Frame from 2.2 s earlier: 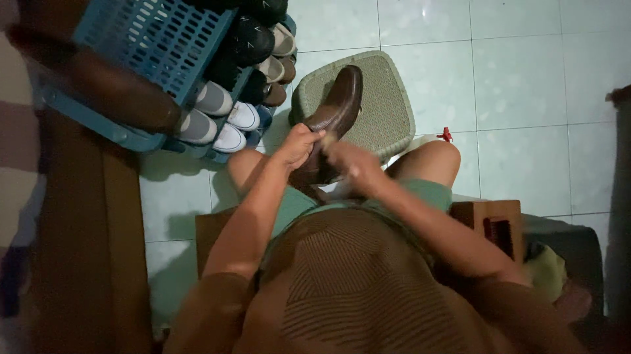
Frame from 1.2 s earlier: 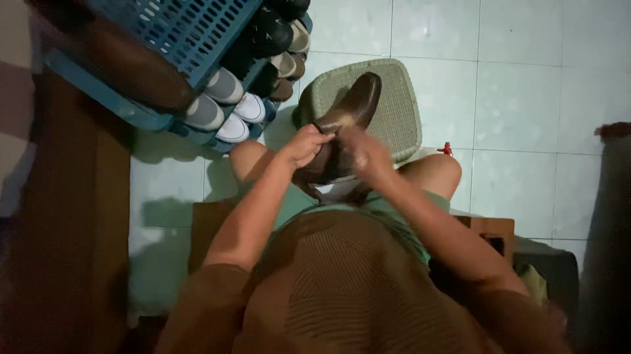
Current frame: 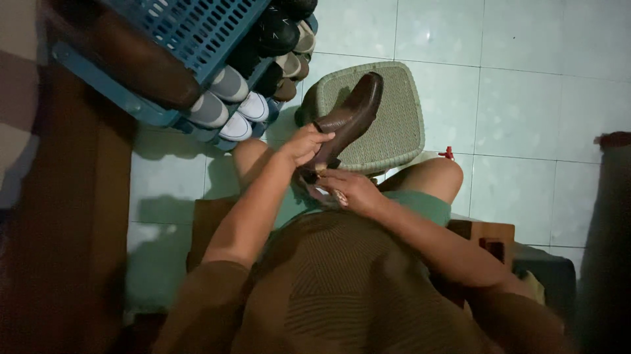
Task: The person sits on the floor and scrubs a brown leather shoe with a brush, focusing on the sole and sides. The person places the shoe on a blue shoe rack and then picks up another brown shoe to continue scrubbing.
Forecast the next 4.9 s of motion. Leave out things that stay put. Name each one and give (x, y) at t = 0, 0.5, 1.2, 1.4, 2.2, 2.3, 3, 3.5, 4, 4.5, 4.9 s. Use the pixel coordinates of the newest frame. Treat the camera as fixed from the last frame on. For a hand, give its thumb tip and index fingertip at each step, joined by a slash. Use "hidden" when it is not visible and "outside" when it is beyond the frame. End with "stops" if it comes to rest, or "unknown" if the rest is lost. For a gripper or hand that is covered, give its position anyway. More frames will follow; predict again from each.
brown leather shoe: (346, 121) (345, 120) (347, 125) (350, 129) (365, 101) (364, 98) (351, 85) (349, 67) (369, 83) (385, 85) (352, 45)
red-tipped paintbrush: (331, 184) (352, 152) (341, 182) (385, 138) (415, 127) (388, 147) (382, 157) (399, 150) (450, 111) (447, 118) (411, 159)
left hand: (334, 138)/(330, 140) (340, 136)/(320, 147) (339, 143)/(325, 153) (347, 144)/(330, 153) (354, 119)/(329, 134) (356, 117)/(328, 131) (350, 104)/(353, 99) (345, 94)/(323, 110) (364, 109)/(344, 126) (386, 122)/(380, 85) (326, 68)/(335, 52)
right hand: (324, 188)/(314, 181) (346, 148)/(339, 146) (334, 186)/(338, 190) (377, 129)/(370, 122) (400, 112)/(394, 108) (376, 128)/(369, 135) (367, 158)/(371, 152) (382, 137)/(376, 138) (435, 102)/(428, 81) (433, 110)/(422, 101) (396, 152)/(384, 141)

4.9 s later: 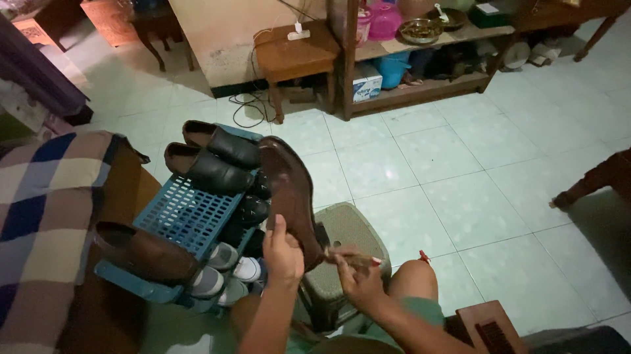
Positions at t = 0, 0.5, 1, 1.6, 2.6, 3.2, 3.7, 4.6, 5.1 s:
brown leather shoe: (291, 202) (312, 213) (332, 227) (332, 207) (325, 220) (326, 225) (327, 225) stops
red-tipped paintbrush: (352, 259) (357, 211) (375, 214) (349, 240) (338, 240) (351, 228) (365, 212) stops
left hand: (278, 220)/(283, 208) (299, 222)/(292, 242) (327, 231)/(332, 229) (341, 246)/(346, 263) (333, 269)/(326, 283) (342, 253)/(341, 267) (334, 253)/(339, 260) (338, 262)/(338, 276) (332, 266)/(327, 273)
right hand: (338, 257)/(329, 253) (335, 204)/(333, 208) (354, 204)/(351, 204) (326, 240)/(326, 235) (330, 235)/(322, 235) (338, 222)/(334, 220) (350, 201)/(349, 201) stops

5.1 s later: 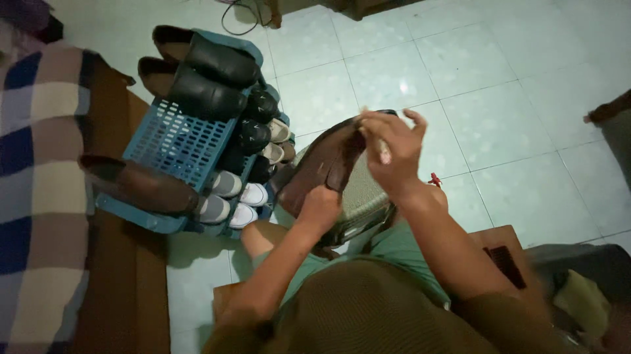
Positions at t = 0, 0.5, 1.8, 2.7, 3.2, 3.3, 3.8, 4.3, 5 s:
brown leather shoe: (334, 157) (331, 149) (331, 167) (335, 173) (335, 157) (335, 153) (330, 150) (325, 147) (325, 145)
red-tipped paintbrush: (378, 141) (310, 200) (388, 146) (380, 158) (348, 181) (344, 182) (363, 159) (341, 163) (357, 168)
left hand: (339, 195)/(334, 202) (337, 187)/(333, 197) (352, 194)/(333, 213) (355, 204)/(334, 215) (343, 207)/(329, 210) (343, 193)/(331, 206) (350, 196)/(343, 177) (330, 188)/(322, 198) (345, 195)/(332, 195)
right hand: (360, 129)/(359, 128) (303, 201)/(299, 197) (366, 156)/(364, 154) (376, 162)/(367, 156) (338, 177)/(332, 173) (340, 186)/(327, 172) (353, 154)/(349, 150) (327, 166)/(325, 169) (337, 173)/(335, 170)

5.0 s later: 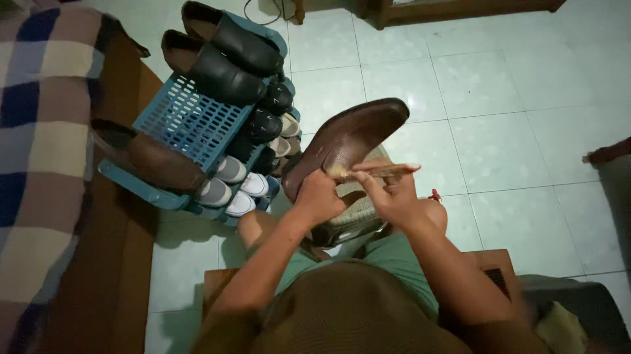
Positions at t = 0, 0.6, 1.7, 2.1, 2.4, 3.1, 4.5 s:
brown leather shoe: (340, 144) (349, 141) (343, 140) (353, 139) (355, 144) (338, 144) (300, 172)
red-tipped paintbrush: (374, 170) (382, 175) (382, 168) (378, 173) (381, 169) (359, 189) (342, 234)
left hand: (353, 196)/(340, 195) (358, 191)/(353, 166) (325, 173)/(317, 179) (317, 140)/(309, 174) (310, 139)/(336, 141) (311, 144)/(310, 159) (261, 138)/(286, 131)
right hand: (353, 172)/(351, 168) (369, 164)/(370, 162) (357, 164)/(361, 165) (358, 175)/(356, 170) (374, 171)/(362, 170) (349, 182)/(356, 190) (341, 212)/(322, 203)

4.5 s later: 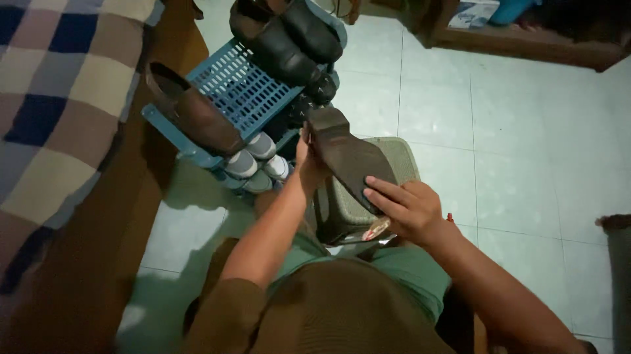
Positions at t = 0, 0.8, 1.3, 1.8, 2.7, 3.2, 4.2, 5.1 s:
brown leather shoe: (350, 159) (283, 86) (238, 82) (235, 86) stops
brown leather shoe: (194, 110) (194, 110) (194, 110) (194, 110) (194, 110) (189, 114) (357, 129) (398, 182)
red-tipped paintbrush: (379, 228) (353, 129) (302, 122) (297, 119) (296, 119) (258, 145) (434, 148) (444, 175)
left hand: (310, 120)/(334, 119) (233, 48)/(225, 30) (199, 34)/(199, 46) (197, 46)/(194, 52) (193, 46)/(189, 57) (166, 72)/(158, 64) (290, 130)/(282, 115) (375, 175)/(365, 177)
right hand: (382, 207)/(367, 194) (331, 128)/(333, 128) (278, 121)/(285, 123) (272, 118)/(279, 123) (280, 118)/(283, 126) (239, 146)/(256, 156) (416, 133)/(420, 140) (433, 170)/(437, 170)

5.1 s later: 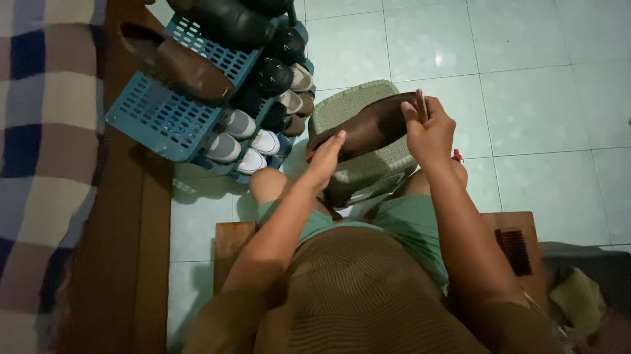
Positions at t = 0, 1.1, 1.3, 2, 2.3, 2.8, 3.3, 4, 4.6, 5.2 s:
red-tipped paintbrush: (422, 108) (406, 148) (401, 151) (444, 126) (440, 118) (409, 139) (401, 148) (412, 139) (477, 122) (435, 146)
left hand: (347, 126)/(342, 131) (359, 151)/(358, 148) (364, 151)/(367, 147) (357, 151)/(361, 148) (362, 155)/(366, 150) (373, 159)/(366, 145) (368, 166)/(367, 151) (371, 164)/(368, 142) (373, 158)/(360, 149) (363, 164)/(354, 144)
right hand: (408, 106)/(414, 105) (382, 137)/(385, 133) (383, 131)/(387, 129) (413, 114)/(417, 110) (409, 116)/(406, 121) (385, 138)/(386, 136) (381, 148)/(385, 155) (405, 134)/(416, 141) (454, 106)/(456, 103) (416, 139)/(418, 136)

